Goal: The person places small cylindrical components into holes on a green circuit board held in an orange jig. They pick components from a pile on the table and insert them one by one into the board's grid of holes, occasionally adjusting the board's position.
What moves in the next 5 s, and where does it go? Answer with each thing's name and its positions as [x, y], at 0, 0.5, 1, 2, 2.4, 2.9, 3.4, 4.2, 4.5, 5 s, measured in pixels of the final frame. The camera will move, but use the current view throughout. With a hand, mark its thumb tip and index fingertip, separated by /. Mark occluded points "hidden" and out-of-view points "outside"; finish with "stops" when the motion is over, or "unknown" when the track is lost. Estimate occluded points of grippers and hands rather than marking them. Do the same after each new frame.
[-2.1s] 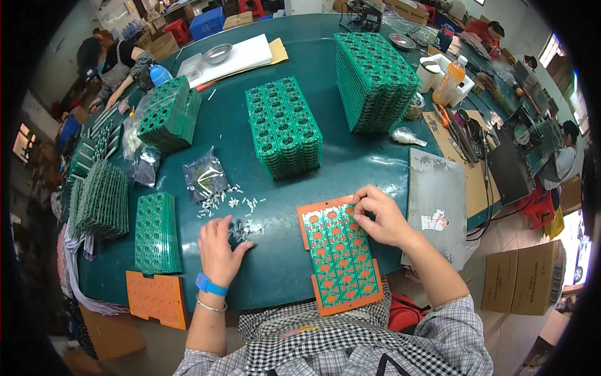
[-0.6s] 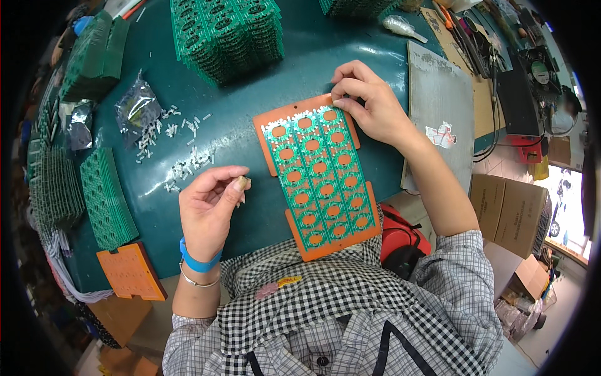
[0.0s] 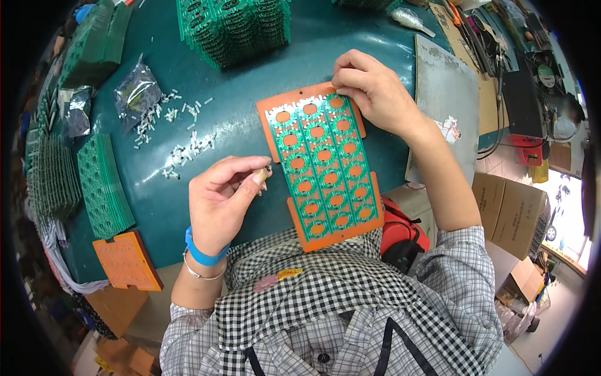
left hand: [261, 177]/[264, 159] [264, 178]/[266, 159] [269, 173]/[267, 151] [291, 179]/[282, 156] [295, 178]/[286, 157] [290, 189]/[287, 173] [289, 195]/[287, 183] [295, 190]/[291, 179] [303, 193]/[299, 180] [270, 182]/[281, 174]
right hand: [343, 87]/[341, 84] [347, 86]/[347, 84] [346, 93]/[344, 87] [302, 172]/[308, 163] [309, 175]/[309, 160] [348, 130]/[351, 125] [352, 110]/[357, 108] [349, 113]/[349, 105] [322, 188]/[323, 179] [358, 133]/[362, 130]

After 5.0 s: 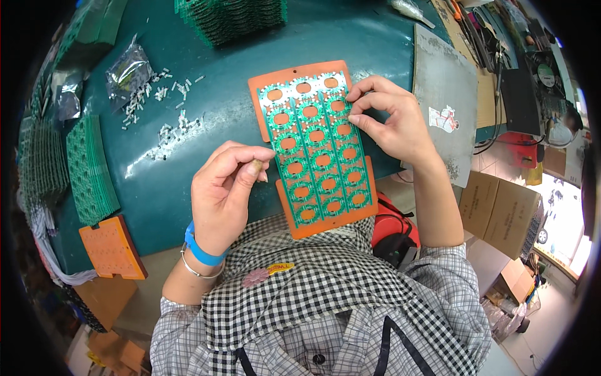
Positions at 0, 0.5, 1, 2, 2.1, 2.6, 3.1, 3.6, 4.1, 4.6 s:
left hand: [258, 162]/[270, 154] [265, 164]/[266, 156] [263, 166]/[260, 159] [273, 163]/[270, 147] [281, 167]/[282, 154] [216, 136]/[207, 125] [197, 119]/[191, 122] [195, 125]/[192, 120] [259, 160]/[249, 133] [248, 161]/[243, 137]
right hand: [352, 116]/[357, 113] [351, 115]/[354, 112] [352, 116]/[355, 112] [342, 140]/[343, 128] [309, 174]/[309, 163] [355, 129]/[356, 123] [361, 139]/[364, 138] [357, 139]/[357, 137] [354, 153]/[357, 142] [350, 152]/[355, 147]

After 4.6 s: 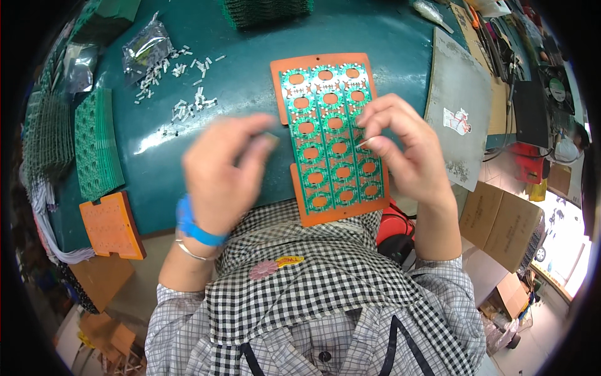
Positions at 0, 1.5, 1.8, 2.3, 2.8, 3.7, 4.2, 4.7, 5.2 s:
green circuit board panel: [334, 137] [334, 137] [334, 137] [336, 137] [320, 119] [313, 120] stops
orange jig: [332, 139] [332, 139] [332, 139] [335, 139] [318, 121] stops
left hand: [264, 142]/[263, 117] [195, 110]/[198, 102] [197, 111]/[200, 103] [220, 119]/[220, 119] [276, 152]/[278, 134] [288, 165]/[284, 152] [216, 111]/[209, 110] stops
right hand: [368, 141]/[374, 137] [375, 156]/[380, 147] [371, 159]/[373, 151] [363, 212]/[389, 155] [353, 194]/[372, 148] [359, 147]/[364, 147] [370, 152]/[377, 149] [364, 161]/[373, 159] [356, 165]/[359, 159]

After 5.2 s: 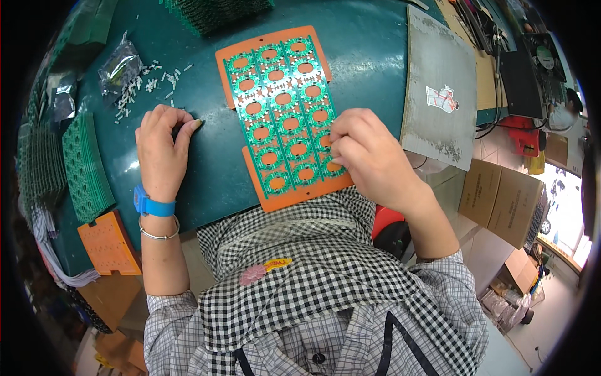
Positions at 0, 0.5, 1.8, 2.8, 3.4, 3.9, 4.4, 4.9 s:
green circuit board panel: [286, 114] [286, 114] hidden [289, 114] outside outside stops
gray metal plate with sticker: [440, 87] [440, 86] [289, 122] [443, 81] stops
left hand: [190, 122]/[183, 123] [174, 117]/[168, 118] [226, 141]/[210, 109] [249, 145]/[241, 141] [197, 35]/[199, 39] outside stops
right hand: [338, 157]/[340, 150] [466, 120]/[477, 113] [357, 114]/[366, 88] [445, 102]/[446, 87] [354, 17]/outside outside outside outside

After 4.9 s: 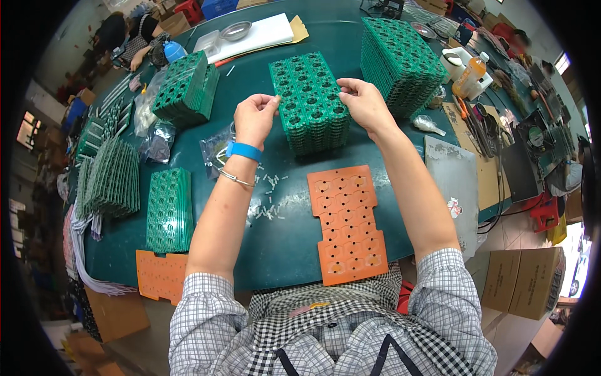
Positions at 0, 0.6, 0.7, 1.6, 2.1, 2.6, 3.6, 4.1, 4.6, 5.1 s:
green circuit board panel: [167, 211] [168, 213] [170, 208] [350, 231] stops
left hand: [279, 97]/[277, 102] [164, 204]/[146, 204] [162, 197]/[144, 199] [276, 214]/[271, 207] [271, 205]/[267, 205] [301, 223]/[306, 218] [289, 175]/[283, 172] [296, 201]/[293, 195] [308, 212]/[301, 191] [278, 202]/[274, 199]
right hand: [339, 93]/[339, 82] [379, 198]/[370, 184] [372, 200]/[362, 187] [362, 202]/[368, 172] [354, 194]/[351, 170] [346, 209]/[345, 188] [338, 178]/[340, 177] [335, 179]/[337, 176] [330, 195]/[329, 183] [341, 193]/[343, 191]

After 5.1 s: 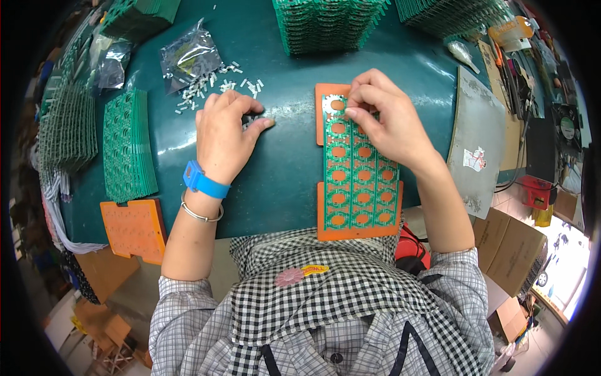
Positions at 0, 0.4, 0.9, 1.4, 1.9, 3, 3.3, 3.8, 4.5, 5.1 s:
left hand: [261, 118]/[256, 113] [265, 121]/[260, 118] [284, 140]/[282, 129] [311, 161]/[306, 126] [256, 120]/[250, 116] [295, 157]/[300, 146] [302, 162]/[304, 139] [311, 168]/[309, 144] [304, 166]/[305, 151] [304, 167]/[305, 158]
right hand: [352, 111]/[356, 109] [349, 115]/[355, 112] [348, 113]/[349, 106] [326, 165]/[330, 154] [355, 136]/[359, 132] [347, 136]/[346, 130] [345, 143]/[344, 135] [355, 164]/[359, 161] [351, 163]/[354, 160] [349, 164]/[349, 158]

